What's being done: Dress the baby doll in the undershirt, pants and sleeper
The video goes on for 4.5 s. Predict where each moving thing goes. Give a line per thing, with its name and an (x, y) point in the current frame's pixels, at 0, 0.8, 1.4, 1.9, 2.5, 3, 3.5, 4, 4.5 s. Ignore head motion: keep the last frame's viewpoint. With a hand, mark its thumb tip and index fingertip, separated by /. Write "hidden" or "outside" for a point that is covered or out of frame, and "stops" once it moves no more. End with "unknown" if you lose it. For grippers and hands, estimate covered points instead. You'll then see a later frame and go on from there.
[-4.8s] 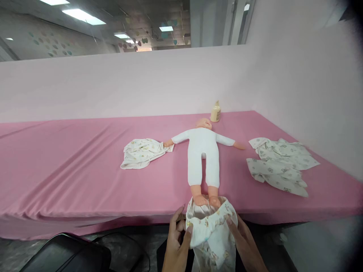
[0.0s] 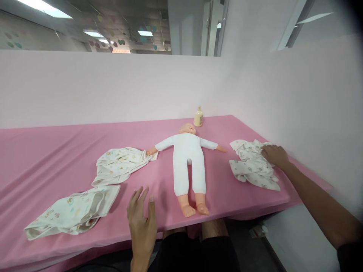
white undershirt with green print: (254, 150) (254, 148) (231, 185) (199, 237) outside outside outside outside (139, 236)
left hand: (151, 199)/(148, 188) (227, 199)/(211, 170) unknown
right hand: (263, 150)/(262, 152) (263, 79)/(257, 85) (209, 186)/(189, 168) (211, 201)/(211, 205) (217, 261)/(220, 262) outside (211, 251)/(204, 250) (226, 209)/(227, 217) (196, 174)/(217, 179)

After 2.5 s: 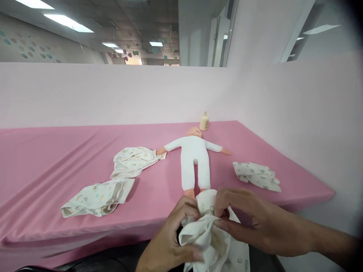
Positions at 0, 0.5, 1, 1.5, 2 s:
white undershirt with green print: (214, 238) (199, 262) (199, 260) (188, 237) (160, 209)
left hand: (204, 259)/(202, 224) (160, 246)/(174, 245) (184, 244)/(174, 258) (124, 209)/(117, 209) unknown
right hand: (220, 224)/(222, 225) (224, 254)/(225, 250) (215, 230)/(209, 228) (228, 199)/(229, 205) (204, 167)/(221, 172)

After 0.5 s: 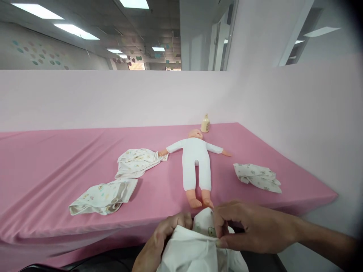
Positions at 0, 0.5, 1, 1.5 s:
white undershirt with green print: (199, 249) (199, 250) (189, 231) (163, 205)
left hand: (163, 238)/(176, 240) (185, 237)/(176, 250) (129, 204)/(123, 205) unknown
right hand: (223, 247)/(224, 244) (215, 227)/(209, 226) (228, 198)/(228, 203) (204, 167)/(220, 171)

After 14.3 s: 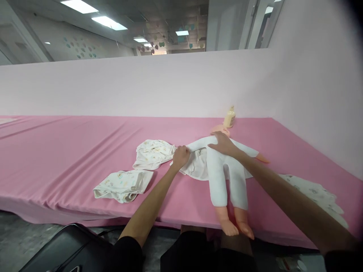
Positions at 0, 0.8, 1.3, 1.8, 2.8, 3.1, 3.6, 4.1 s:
white undershirt with green print: (197, 165) (196, 164) (193, 164) (194, 164) (197, 164) (195, 163) (202, 160) (198, 153)
left hand: (188, 152)/(188, 153) (191, 149)/(186, 152) (184, 144)/(182, 146) unknown
right hand: (210, 145)/(210, 135) (200, 142)/(197, 134) (197, 146)/(196, 140) (192, 147)/(191, 138) (199, 149)/(199, 143) (208, 143)/(209, 139) (215, 141)/(210, 138) (258, 158)/(260, 152)

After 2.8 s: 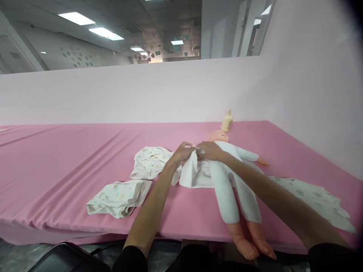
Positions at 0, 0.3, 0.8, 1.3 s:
white undershirt with green print: (197, 171) (196, 170) (203, 166) (198, 159)
left hand: (198, 148)/(192, 146) (201, 149)/(196, 149) (209, 143)/(207, 145) (248, 147)/(249, 145)
right hand: (199, 155)/(198, 148) (208, 148)/(208, 144) (214, 146)/(210, 143) (259, 161)/(260, 155)

